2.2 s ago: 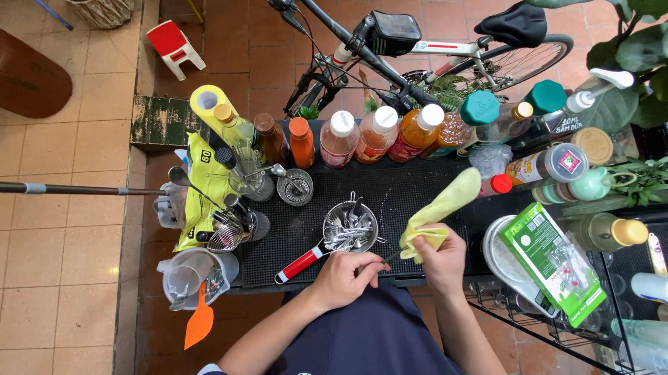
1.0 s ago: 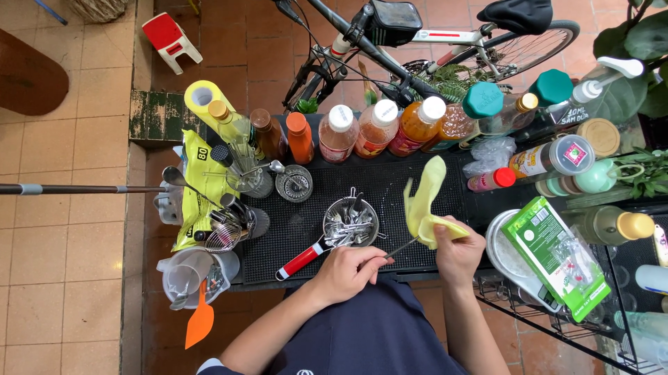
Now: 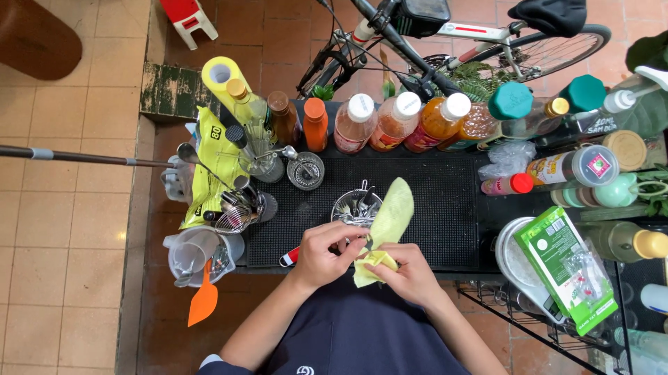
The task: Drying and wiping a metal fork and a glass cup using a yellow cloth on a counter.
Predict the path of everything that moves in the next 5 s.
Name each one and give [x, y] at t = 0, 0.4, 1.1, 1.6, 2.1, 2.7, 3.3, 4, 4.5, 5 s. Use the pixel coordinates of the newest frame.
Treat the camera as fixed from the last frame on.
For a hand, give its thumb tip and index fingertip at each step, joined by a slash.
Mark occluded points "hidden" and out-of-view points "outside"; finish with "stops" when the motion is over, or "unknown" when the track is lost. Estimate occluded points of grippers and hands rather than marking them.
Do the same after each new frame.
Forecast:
yellow cloth: [385, 234] [363, 243] [363, 246] [370, 246] [357, 250] [367, 239] [387, 218] [365, 256] [384, 218] [435, 203]
metal fork: [364, 250] [354, 246] [352, 248] [351, 246] [349, 248] [358, 257] [352, 257] [355, 242] [372, 229] [391, 244]
left hand: [363, 239]/[363, 231] [335, 224]/[334, 221] [345, 235]/[342, 235] [343, 237]/[338, 236] [346, 249]/[340, 247] [341, 244]/[338, 244] [343, 246]/[340, 245] [344, 239]/[340, 238] [356, 241]/[350, 232] [375, 259]/[363, 264]
right hand: [371, 266]/[372, 265] [365, 266]/[358, 262] [364, 259]/[356, 253] [359, 262]/[353, 258] [352, 273]/[347, 249] [378, 249]/[372, 244] [381, 250]/[381, 234] [364, 266]/[362, 264] [388, 241]/[387, 225] [450, 219]/[442, 200]

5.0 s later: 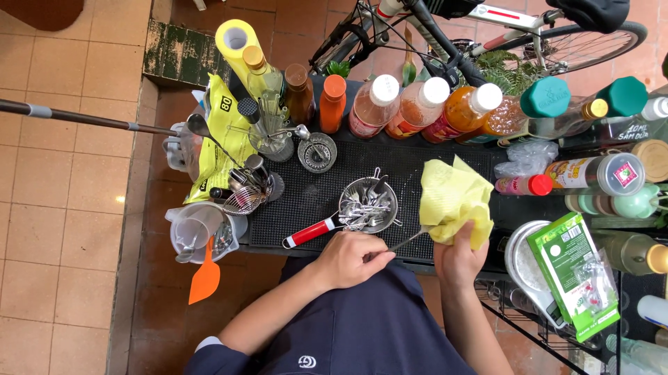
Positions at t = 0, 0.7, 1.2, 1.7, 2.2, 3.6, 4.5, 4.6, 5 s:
yellow cloth: [455, 201] [438, 204] [426, 199] [420, 203] [439, 210] [382, 219] [415, 202] [415, 203] [384, 210]
metal fork: [408, 241] [407, 249] [401, 239] [395, 240] [404, 248] [393, 223] [395, 233] [396, 236] [390, 222]
left hand: [390, 255]/[377, 258] [393, 264]/[374, 266] [387, 255]/[371, 259] [385, 256]/[367, 261] [390, 262]/[372, 268] [381, 246]/[371, 250] [380, 245]/[369, 252] [380, 245]/[373, 253] [378, 239]/[378, 244]
right hand: [470, 219]/[463, 198] [427, 226]/[431, 215] [423, 220]/[424, 209] [423, 230]/[420, 211] [449, 221]/[432, 223] [391, 232]/[388, 225] [428, 216]/[416, 212] [427, 216]/[418, 209] [389, 228]/[383, 225]

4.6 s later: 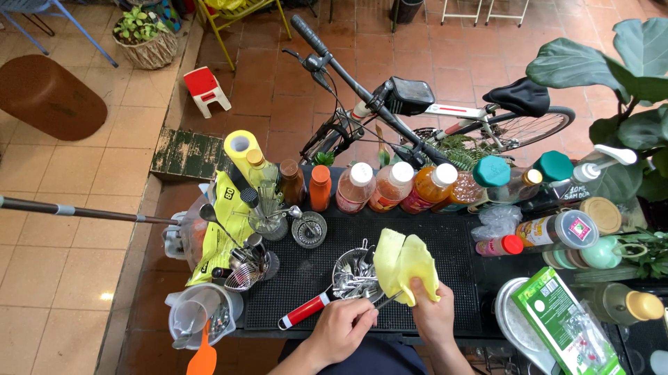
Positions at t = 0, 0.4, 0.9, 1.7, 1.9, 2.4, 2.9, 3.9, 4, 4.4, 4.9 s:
yellow cloth: [405, 266] [376, 274] [413, 256] [359, 296] [360, 295] [366, 298] [401, 271] [389, 274] [384, 276] [370, 284] [379, 282]
metal fork: [388, 300] [382, 286] [385, 293] [350, 295] [352, 293] [365, 293] [382, 300] [373, 294] [369, 276] [348, 284] [372, 291]
left hand: [374, 311]/[367, 319] [371, 305]/[372, 310] [372, 308]/[369, 314] [345, 287]/[348, 274] [346, 284]/[347, 282] [360, 295]/[361, 290] [375, 306]/[371, 296] [368, 294]/[367, 293] [358, 283]/[360, 278] [337, 268]/[340, 260] [365, 295]/[369, 285]
right hand: [417, 278]/[408, 271] [383, 292]/[376, 290] [412, 273]/[411, 265] [360, 313]/[357, 312] [357, 315]/[354, 312] [369, 305]/[362, 297] [409, 288]/[410, 269] [387, 293]/[382, 290] [381, 298]/[376, 297] [363, 310]/[366, 314] [378, 302]/[372, 293]

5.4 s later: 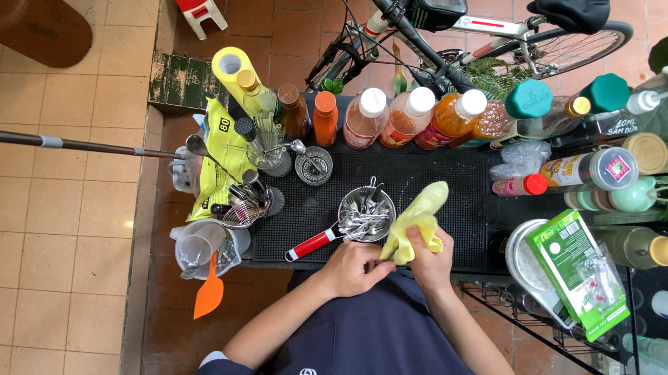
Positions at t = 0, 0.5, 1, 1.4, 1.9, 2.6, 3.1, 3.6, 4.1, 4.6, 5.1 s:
yellow cloth: [414, 224] [462, 212] [457, 224] [450, 226] [444, 232] [399, 219] [440, 237] [459, 228] [430, 221] [412, 228] [399, 231]
metal fork: [396, 258] [383, 239] hidden hidden hidden hidden hidden hidden hidden hidden hidden
long metal spoon: [306, 156] [306, 156] [306, 156] [306, 156] [317, 147] [405, 264] [441, 258] [473, 253] [444, 255] [392, 269] [369, 264]
left hand: [390, 265]/[386, 264] [377, 253]/[374, 256] [346, 198]/[340, 194] [326, 167]/[319, 160] [321, 163]/[323, 158] [384, 279]/[385, 274] [419, 266]/[427, 266] [439, 256]/[446, 267] [423, 261]/[427, 269] [389, 271]/[389, 270] [366, 264]/[369, 264]
right hand: [414, 228]/[409, 224] [479, 223]/[474, 217] [474, 234]/[467, 222] [470, 243]/[460, 233] [458, 240]/[448, 231] [424, 255]/[411, 244] [434, 253]/[434, 243] [474, 250]/[465, 237] [438, 240]/[432, 232] [422, 225]/[414, 223] [408, 233]/[404, 230]

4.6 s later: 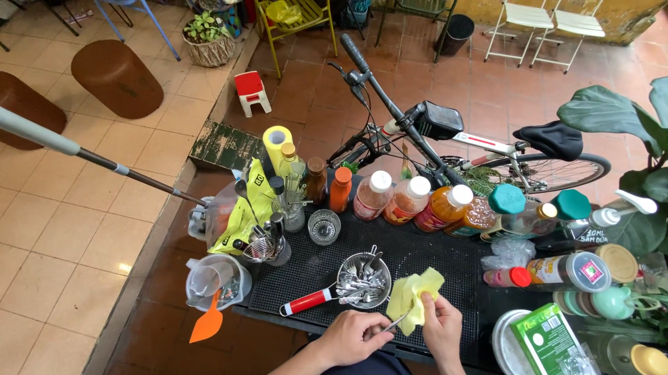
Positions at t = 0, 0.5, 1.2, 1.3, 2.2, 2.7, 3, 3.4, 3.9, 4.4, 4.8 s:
yellow cloth: [413, 298] [400, 298] [396, 300] [397, 295] [411, 276] [423, 279] [420, 286] [423, 275] [424, 286] [395, 275] [435, 272]
long metal spoon: [395, 324] [378, 317] [374, 291] [376, 287] [386, 290] [389, 292] [384, 288] [386, 287] [388, 291] [388, 282] [395, 287]
left hand: [389, 332]/[388, 332] [367, 321]/[369, 323] [358, 287]/[361, 289] [357, 282]/[360, 283] [373, 291]/[374, 292] [374, 296]/[375, 297] [369, 291]/[371, 290] [372, 292]/[374, 291] [371, 292]/[374, 293] [375, 293]/[382, 289] [378, 298]/[379, 295]
right hand: [423, 296]/[415, 293] [409, 302]/[405, 299] [405, 297]/[401, 296] [405, 296]/[400, 296] [409, 286]/[405, 280] [422, 295]/[415, 287] [418, 297]/[416, 288] [401, 299]/[413, 281] [414, 293]/[416, 288] [386, 293]/[381, 290] [425, 283]/[426, 276]

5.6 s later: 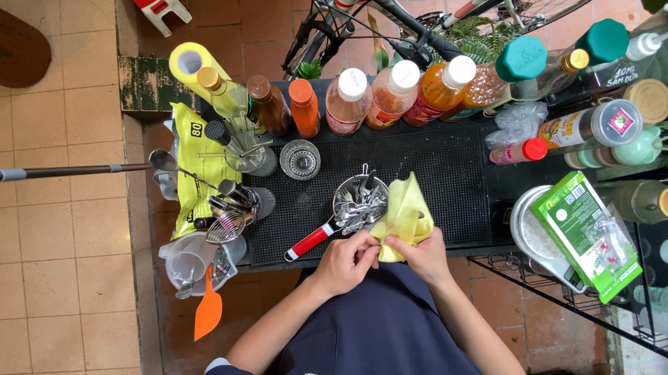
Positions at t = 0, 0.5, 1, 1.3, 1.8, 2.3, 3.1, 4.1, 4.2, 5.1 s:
yellow cloth: [404, 217] [387, 225] [371, 237] [387, 212] [413, 197] [415, 203] [410, 208] [391, 209] [396, 206] [403, 206]
long metal spoon: [391, 239] [384, 248] [372, 243] [370, 250] [381, 254] [380, 244] [380, 250] [369, 245] [367, 246] [376, 245]
left hand: [377, 248]/[374, 249] [357, 260]/[364, 273] [355, 261]/[360, 261] [362, 262]/[352, 268] [369, 267]/[355, 272] [366, 252]/[360, 267] [373, 263]/[357, 263] [360, 256]/[347, 261] [357, 255]/[343, 260] [370, 256]/[360, 255]
right hand: [390, 239]/[391, 228] [383, 252]/[383, 236] [368, 255]/[366, 242] [392, 223]/[386, 210] [418, 211]/[414, 194] [419, 219]/[414, 200] [408, 218]/[405, 212] [396, 222]/[393, 218] [391, 224]/[391, 214] [405, 216]/[401, 208]

